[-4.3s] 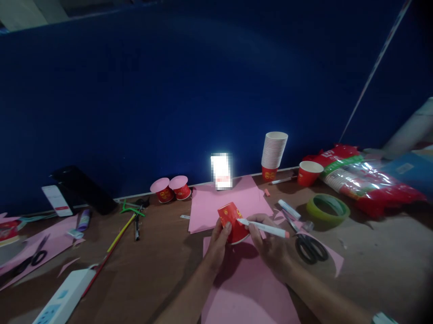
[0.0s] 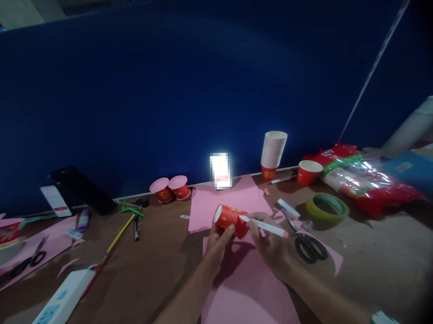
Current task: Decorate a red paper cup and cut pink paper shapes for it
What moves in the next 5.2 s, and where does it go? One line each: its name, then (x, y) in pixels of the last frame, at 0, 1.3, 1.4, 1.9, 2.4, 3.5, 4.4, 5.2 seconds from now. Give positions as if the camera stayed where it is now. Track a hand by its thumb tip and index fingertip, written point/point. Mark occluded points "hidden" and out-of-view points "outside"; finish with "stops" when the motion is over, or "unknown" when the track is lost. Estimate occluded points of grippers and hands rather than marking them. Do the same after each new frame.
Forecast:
left hand: (233, 225)/(228, 210) (229, 221)/(229, 213) (232, 225)/(229, 213) (233, 225)/(229, 215) (237, 228)/(233, 216) stops

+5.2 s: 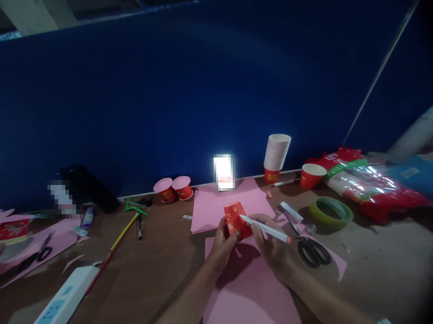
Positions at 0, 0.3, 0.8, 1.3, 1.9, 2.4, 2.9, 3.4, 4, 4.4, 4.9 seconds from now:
red paper cup: (237, 221) (237, 222) (238, 221) (238, 221) (232, 215) (230, 215) (232, 212) (238, 212) (237, 212) (234, 209) (230, 207)
white marker with orange end: (265, 228) (265, 228) (266, 228) (273, 227) (260, 230) (257, 232) (258, 227) (259, 224) (259, 227) stops
left hand: (240, 229)/(236, 216) (240, 230)/(236, 216) (240, 229)/(236, 216) (238, 228)/(236, 215) (229, 223)/(228, 215) (230, 224)/(225, 213) (228, 225)/(225, 209) (234, 226)/(227, 209) (243, 232)/(221, 212) (234, 226)/(224, 218) (225, 221)/(222, 211)
right hand: (254, 226)/(250, 220) (254, 226)/(249, 221) (254, 226)/(250, 222) (261, 223)/(257, 222) (252, 226)/(247, 215) (249, 226)/(244, 218) (250, 224)/(246, 213) stops

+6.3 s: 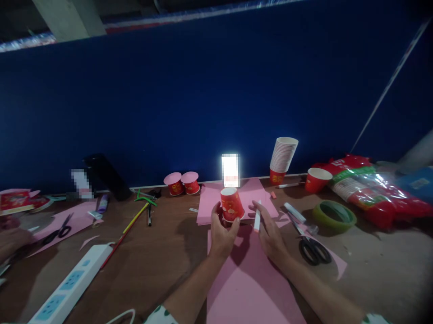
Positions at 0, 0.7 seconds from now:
white marker with orange end: (258, 218) (257, 206)
left hand: (238, 217)/(220, 201) (227, 213)/(217, 201)

